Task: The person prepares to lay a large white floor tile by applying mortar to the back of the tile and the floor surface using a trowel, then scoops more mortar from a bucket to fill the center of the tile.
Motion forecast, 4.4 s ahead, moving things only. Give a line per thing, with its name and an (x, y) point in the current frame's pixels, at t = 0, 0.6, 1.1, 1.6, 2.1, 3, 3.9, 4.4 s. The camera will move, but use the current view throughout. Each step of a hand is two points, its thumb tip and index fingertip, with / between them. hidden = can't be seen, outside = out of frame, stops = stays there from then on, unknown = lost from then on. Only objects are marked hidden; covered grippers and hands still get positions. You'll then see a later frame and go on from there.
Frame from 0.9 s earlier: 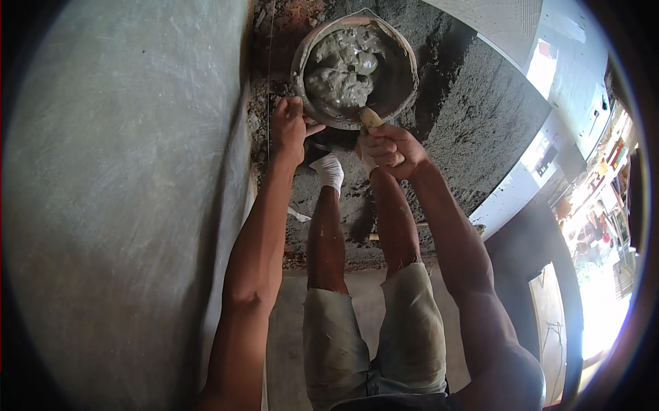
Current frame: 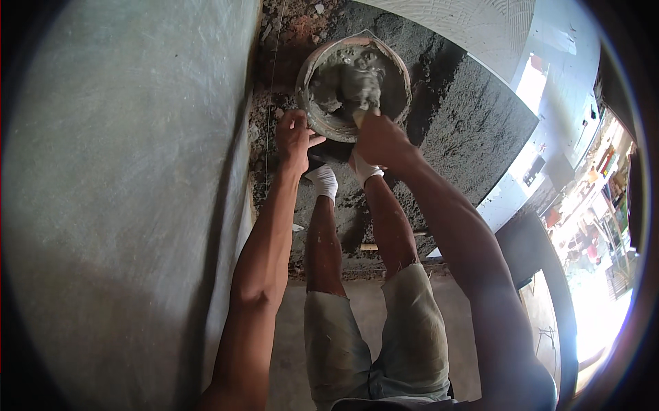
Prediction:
trowel with wooden handle: (361, 101) (377, 103) (375, 107) (355, 110) (409, 104) (376, 121) (380, 104) (383, 101)
left hand: (307, 106)/(312, 108) (316, 107)/(321, 108) (325, 109)/(331, 114) (316, 111)/(322, 112) (317, 112)/(321, 113) (315, 110)/(321, 111) (321, 108)/(324, 110) (310, 106)/(313, 109)
right hand: (357, 127)/(358, 115) (385, 130)/(392, 114) (376, 145)/(384, 132) (361, 145)/(369, 140) (426, 141)/(435, 125) (384, 132)/(385, 137) (381, 134)/(387, 126) (404, 123)/(408, 121)

